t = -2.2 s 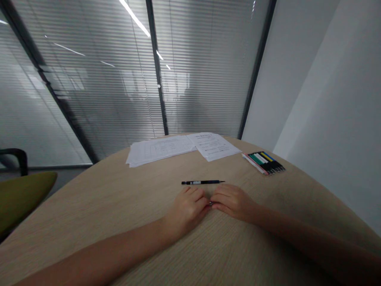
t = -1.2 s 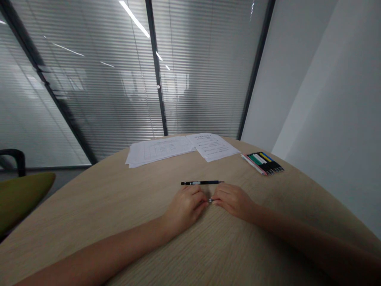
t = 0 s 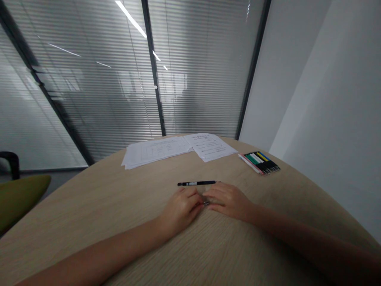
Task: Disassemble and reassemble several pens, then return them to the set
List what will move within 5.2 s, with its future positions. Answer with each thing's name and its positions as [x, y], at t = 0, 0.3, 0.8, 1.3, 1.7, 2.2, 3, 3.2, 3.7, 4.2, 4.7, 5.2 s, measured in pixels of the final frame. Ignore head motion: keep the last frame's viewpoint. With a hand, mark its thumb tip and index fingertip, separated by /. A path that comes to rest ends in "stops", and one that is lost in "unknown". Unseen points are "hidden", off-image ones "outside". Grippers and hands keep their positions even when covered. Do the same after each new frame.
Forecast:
black pen barrel: [196, 183] [196, 183] [196, 183] [196, 183] [196, 183] [196, 183] [196, 183] [196, 184] [193, 177] [182, 162] [175, 158] [176, 159]
pen ink refill: [218, 182] [218, 182] [218, 182] [218, 182] [218, 182] [218, 182] [218, 182] [217, 180] [216, 174] [217, 164] [189, 210] [197, 191]
small metal pen spring: [203, 204] hidden hidden hidden hidden hidden hidden hidden hidden [182, 195] stops
metal pen tip cone: [207, 203] [208, 208] [215, 193] [221, 182] [224, 175] hidden hidden hidden [223, 178] stops
left hand: [201, 204]/[201, 207] [205, 208]/[203, 210] [195, 198]/[194, 203] [198, 197]/[197, 201] [182, 177]/[183, 180] [175, 179]/[175, 181] [185, 188]/[183, 182] [186, 190]/[185, 184] [182, 180]/[182, 180] [169, 164]/[170, 169] [164, 160]/[165, 168] [165, 162]/[166, 169]
right hand: [207, 208]/[205, 200] [207, 210]/[209, 209] [212, 196]/[212, 197] [214, 190]/[210, 188] [224, 178]/[221, 177] [226, 179]/[219, 179] [222, 180]/[216, 179] [219, 183]/[217, 183] [225, 174]/[223, 176] [233, 167]/[231, 168] [209, 209]/[210, 212] [205, 209]/[198, 207]

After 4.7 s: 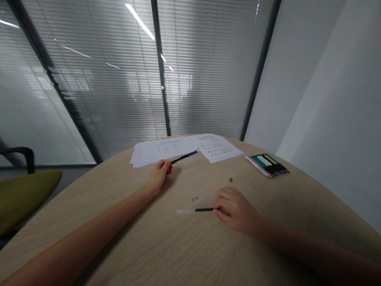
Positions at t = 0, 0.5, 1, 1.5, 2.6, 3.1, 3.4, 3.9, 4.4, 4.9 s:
black pen barrel: [182, 157] [183, 159] [182, 159] [183, 159] [192, 168] [208, 181] [218, 182] [211, 191] [211, 198] [208, 191]
pen ink refill: [197, 211] [206, 192] stops
small metal pen spring: [195, 199] [195, 199] hidden hidden [215, 185] stops
left hand: [171, 160]/[172, 167] [172, 161]/[173, 168] [173, 161]/[173, 169] [173, 161]/[173, 168] [177, 164]/[178, 175] [193, 175]/[192, 182] [200, 178]/[199, 179] [195, 191]/[196, 187] [207, 190]/[208, 191] [198, 195]/[198, 196]
right hand: [216, 210]/[217, 214] [212, 209]/[205, 207] [201, 207]/[201, 207] [218, 186]/[217, 183] [219, 185]/[216, 184] [228, 184]/[229, 194] [226, 192]/[225, 190] [222, 198]/[223, 204] [217, 224]/[226, 226] [225, 199]/[228, 208]

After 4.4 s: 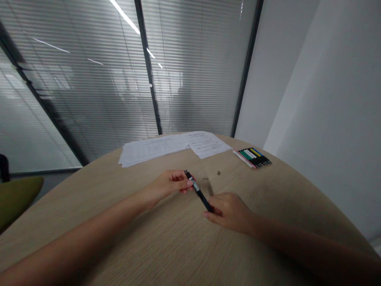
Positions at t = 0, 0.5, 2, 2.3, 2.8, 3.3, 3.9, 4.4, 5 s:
black pen barrel: [199, 191] [196, 185] [179, 174] [182, 177] [183, 178] [184, 178] [187, 180] [182, 169] [188, 181]
pen ink refill: [194, 186] [194, 186] [189, 204] [190, 207] [203, 167] [205, 167] [199, 170] [186, 161] [201, 178]
small metal pen spring: [205, 179] [205, 179] [205, 179] [205, 179] hidden hidden hidden hidden [206, 171]
left hand: [194, 184]/[195, 184] [186, 189]/[187, 190] [182, 176]/[181, 175] [181, 180]/[182, 178] [184, 181]/[184, 179] [184, 182]/[184, 180] [187, 185]/[188, 182] [181, 178]/[183, 176] [186, 185]/[188, 183]
right hand: [205, 215]/[214, 216] [212, 191]/[216, 200] [195, 201]/[194, 202] [195, 204]/[195, 208] [210, 171]/[209, 164] [210, 170]/[209, 164] [202, 174]/[196, 168] [218, 183]/[217, 186] [209, 171]/[205, 172]

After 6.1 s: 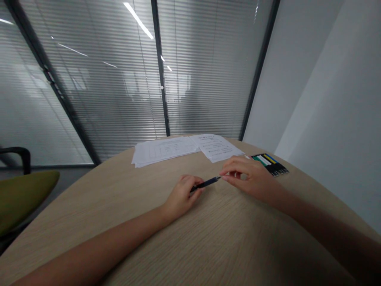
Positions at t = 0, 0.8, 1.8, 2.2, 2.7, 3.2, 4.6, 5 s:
metal pen tip cone: hidden hidden hidden [220, 174] [218, 177] [216, 180] [222, 184] [220, 179]
right hand: [224, 176]/[221, 179] [225, 179]/[224, 181] [233, 179]/[230, 179] [221, 176]/[219, 174] [219, 181]/[218, 177] [218, 182]/[217, 178] [220, 177]/[215, 180] [218, 183]/[218, 180]

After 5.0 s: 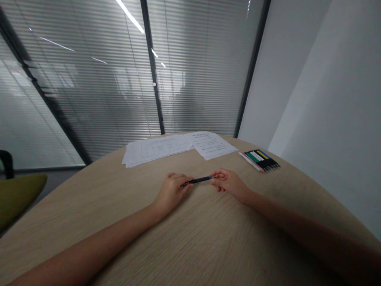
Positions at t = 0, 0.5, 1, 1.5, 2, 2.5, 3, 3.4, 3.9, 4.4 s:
black pen barrel: [196, 181] [200, 186] [197, 180] [198, 183] [196, 182] [196, 181] [198, 184] [202, 196] [204, 186] [228, 153]
metal pen tip cone: [213, 177] [213, 177] [213, 178] hidden hidden hidden hidden [220, 210] [228, 204] [230, 175]
left hand: [191, 185]/[195, 181] [194, 189]/[197, 187] [190, 184]/[193, 182] [192, 186]/[196, 184] [191, 185]/[195, 182] [191, 185]/[194, 182] [193, 187]/[197, 184] [197, 191]/[202, 192] [193, 187]/[196, 169] [199, 200]/[194, 179]
right hand: [211, 181]/[211, 178] [211, 178]/[217, 191] [210, 184]/[208, 177] [212, 177]/[212, 186] [209, 183]/[212, 181] [211, 177]/[211, 183] [211, 180]/[215, 187] [209, 182]/[208, 193] [206, 191]/[200, 187] [228, 158]/[225, 149]

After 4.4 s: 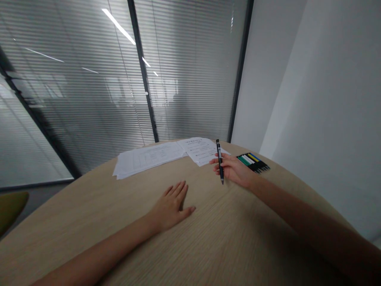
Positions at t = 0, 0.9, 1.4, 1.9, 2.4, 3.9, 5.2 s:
black pen barrel: [220, 160] [235, 167] [237, 167] [237, 166] [238, 167] [235, 163] [235, 163]
metal pen tip cone: [223, 181] [236, 196] [235, 197] [235, 196] [234, 195] hidden hidden
right hand: [220, 165]/[217, 156] [234, 136]/[239, 157] [235, 138]/[231, 155] [237, 134]/[229, 154] [239, 135]/[233, 152] [237, 168]/[236, 164] [237, 165]/[233, 162]

